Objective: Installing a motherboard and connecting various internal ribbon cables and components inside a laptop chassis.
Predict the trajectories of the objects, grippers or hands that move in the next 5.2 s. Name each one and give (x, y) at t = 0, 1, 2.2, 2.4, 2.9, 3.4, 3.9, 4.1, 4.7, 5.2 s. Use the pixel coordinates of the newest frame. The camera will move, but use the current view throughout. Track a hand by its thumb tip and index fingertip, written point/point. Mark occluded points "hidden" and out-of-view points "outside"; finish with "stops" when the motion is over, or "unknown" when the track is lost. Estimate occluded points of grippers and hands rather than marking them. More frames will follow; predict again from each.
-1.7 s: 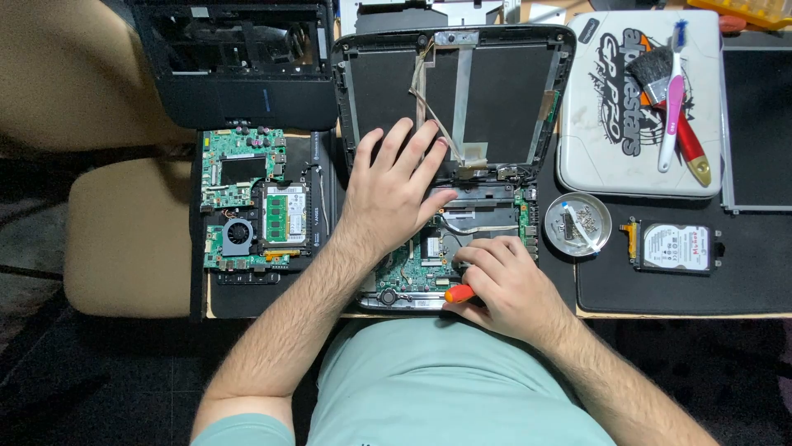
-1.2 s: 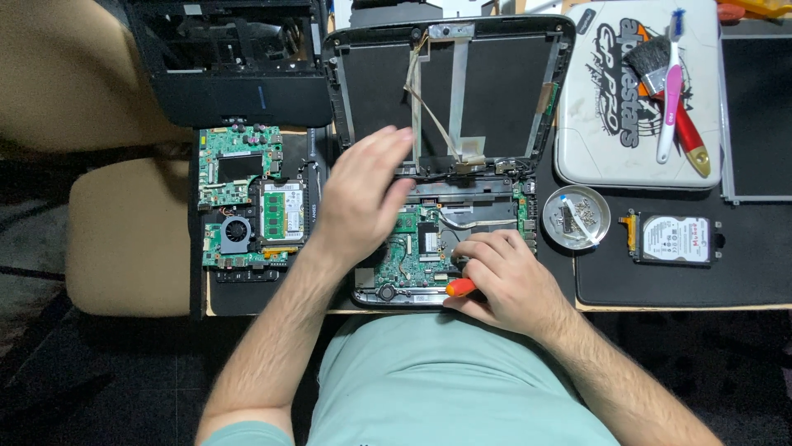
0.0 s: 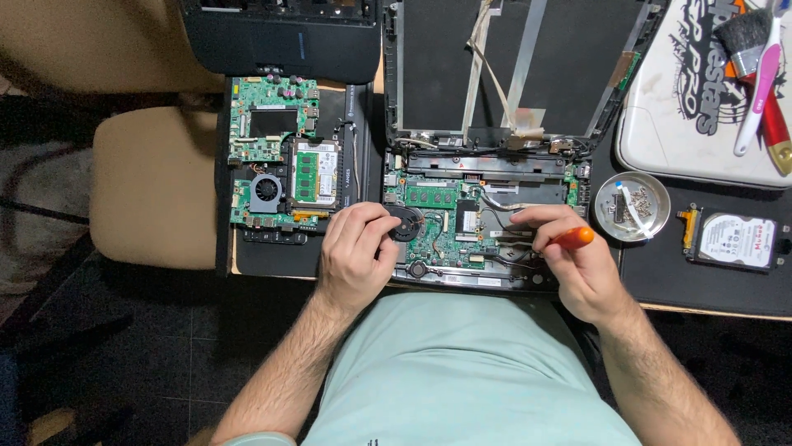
orange-red screwdriver: (566, 239) (580, 238) (526, 200) (500, 193) (495, 207) (496, 210) (488, 210) (496, 211) (482, 219) (480, 221)
green RAM stick: (431, 196) (431, 196) (431, 196) (431, 196) (431, 196) (431, 196) (430, 200) (435, 206) (446, 210) (448, 216)
left hand: (382, 229)/(399, 221) (430, 226)/(408, 213) (396, 195)/(400, 177) (400, 195)/(400, 177) (396, 195)/(402, 180) (402, 209)/(399, 207) (404, 209)/(400, 209) (409, 215)/(406, 216) (431, 222)/(428, 196) (443, 233)/(436, 209)
right hand: (552, 240)/(537, 250) (552, 236)/(550, 230) (499, 209)/(528, 187) (476, 200)/(499, 182) (479, 206)/(490, 193) (473, 211)/(482, 210) (468, 211)/(474, 206) (467, 216)/(479, 211) (468, 222)/(481, 215) (468, 224)/(479, 217)

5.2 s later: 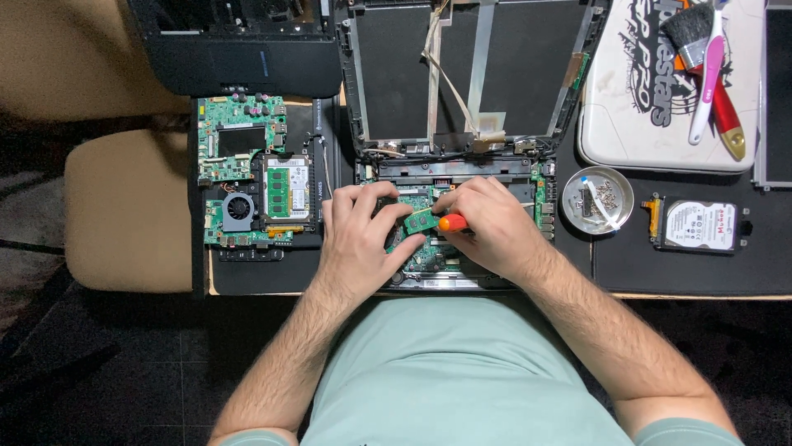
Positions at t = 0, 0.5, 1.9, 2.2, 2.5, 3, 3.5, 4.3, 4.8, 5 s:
orange-red screwdriver: (453, 223) (451, 228) (720, 236) (720, 237) (634, 259) (478, 194) (504, 194) (458, 223) (448, 225) (447, 225)
green RAM stick: (422, 221) (423, 227) (695, 222) (700, 214) stops
left hand: (416, 238)/(407, 214) (418, 242)/(409, 221) (422, 232)/(416, 224) (423, 231)/(419, 229) (423, 232)/(414, 231) (449, 237)/(445, 234) (448, 238)/(446, 232) (446, 240)/(444, 235) (446, 240)/(440, 240) (446, 240)/(438, 242)
right hand: (442, 226)/(451, 219) (437, 234)/(451, 225) (710, 232)/(709, 216) (695, 223)/(706, 214) (611, 257)/(599, 265) (464, 203)/(471, 161) (481, 201)/(492, 158) (468, 228)/(468, 217) (462, 227)/(461, 214) (461, 230)/(457, 215)

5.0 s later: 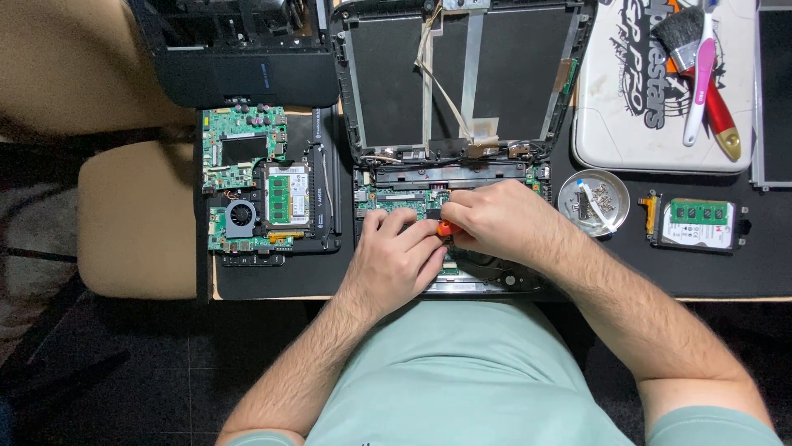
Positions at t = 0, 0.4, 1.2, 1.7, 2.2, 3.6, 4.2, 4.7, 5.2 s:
orange-red screwdriver: (445, 229) (451, 230) (499, 189) (478, 195) (476, 197) (453, 216) (466, 213) (464, 211) (458, 206)
right hand: (460, 234)/(455, 219) (458, 239)/(458, 226) (479, 198)/(471, 184) (462, 207)/(460, 178) (459, 208)/(458, 181) (454, 220)/(446, 214) (456, 225)/(451, 195) (455, 215)/(453, 200) (463, 204)/(443, 206)

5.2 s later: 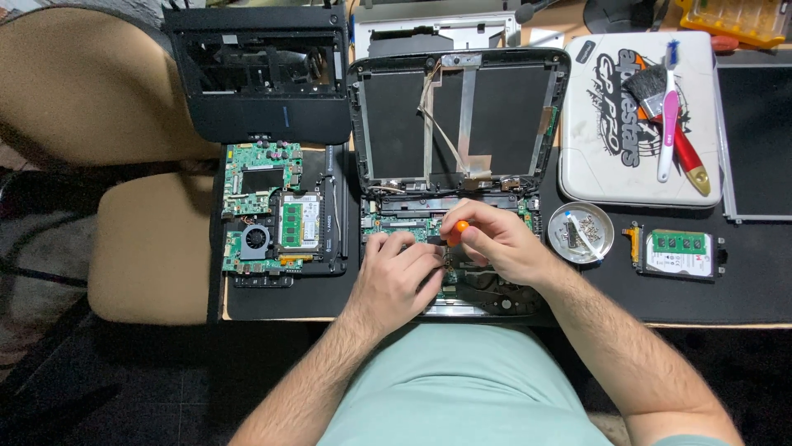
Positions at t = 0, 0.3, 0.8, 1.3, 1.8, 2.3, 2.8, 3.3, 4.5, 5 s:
orange-red screwdriver: (458, 230) (465, 237) (458, 226) (466, 219) (618, 220) (624, 232) (561, 236) (486, 261) (505, 255) (505, 307)
left hand: (445, 267)/(439, 265) (442, 267)/(439, 264) (442, 269)/(438, 262) (443, 267)/(440, 261) (444, 267)/(444, 263) (436, 259)/(448, 245) (445, 252)/(447, 257) (448, 238)/(457, 241) (450, 228)/(461, 226) (468, 275)/(471, 263)
right hand: (463, 228)/(444, 231) (456, 240)/(452, 224) (467, 220)/(446, 225) (469, 218)/(441, 210) (610, 222)/(616, 207) (594, 230)/(616, 220) (535, 245)/(545, 244) (475, 267)/(486, 261) (483, 260)/(503, 272) (479, 286)/(508, 301)

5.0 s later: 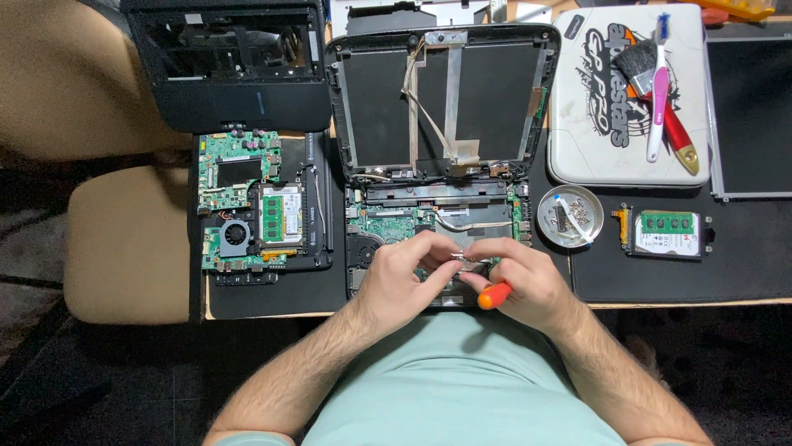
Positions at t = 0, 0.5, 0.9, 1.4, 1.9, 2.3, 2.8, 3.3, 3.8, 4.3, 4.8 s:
orange-red screwdriver: (494, 296) (482, 305) (630, 284) (686, 262) (667, 264) (564, 260) (503, 258) (505, 257) (503, 258) (509, 254) (496, 281)
small wireless card with white label: (457, 256) (461, 260) (602, 257) (664, 245) (654, 241) stops
left hand: (455, 264)/(458, 253) (458, 268)/(458, 257) (404, 274)/(396, 279) (403, 264)/(393, 275) (403, 266)/(392, 275) (395, 261)/(385, 275) (423, 273)/(413, 275) (432, 268)/(422, 273) (429, 269)/(422, 274) (427, 269)/(422, 272) (427, 268)/(415, 275)
right hand: (467, 275)/(496, 289) (466, 275)/(496, 294) (597, 261)/(616, 282) (665, 255)/(673, 249) (647, 254)/(659, 263) (529, 253)/(525, 260) (471, 260)/(477, 257) (473, 259)/(477, 261) (474, 258)/(477, 261) (475, 255)/(480, 256) (466, 287)/(473, 274)

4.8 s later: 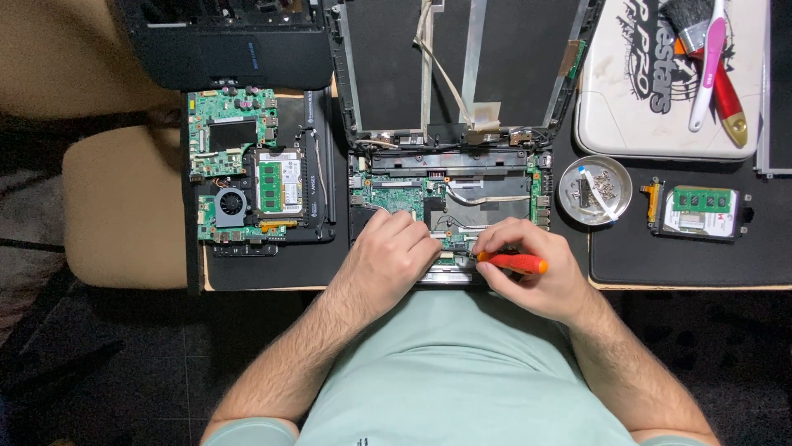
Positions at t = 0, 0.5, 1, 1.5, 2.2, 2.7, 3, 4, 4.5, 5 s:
orange-red screwdriver: (514, 261) (517, 258) (512, 260) (506, 264) (504, 272) (502, 276) (502, 275) (504, 274) (491, 244) (474, 251)
right hand: (480, 266)/(489, 253) (483, 262)/(492, 252) (481, 262)/(492, 258) (478, 267)/(489, 262) (474, 270)/(484, 267) (473, 271)/(482, 267) (473, 273)/(481, 268) (472, 269)/(485, 266) (467, 253)/(481, 237) (457, 255)/(462, 241)

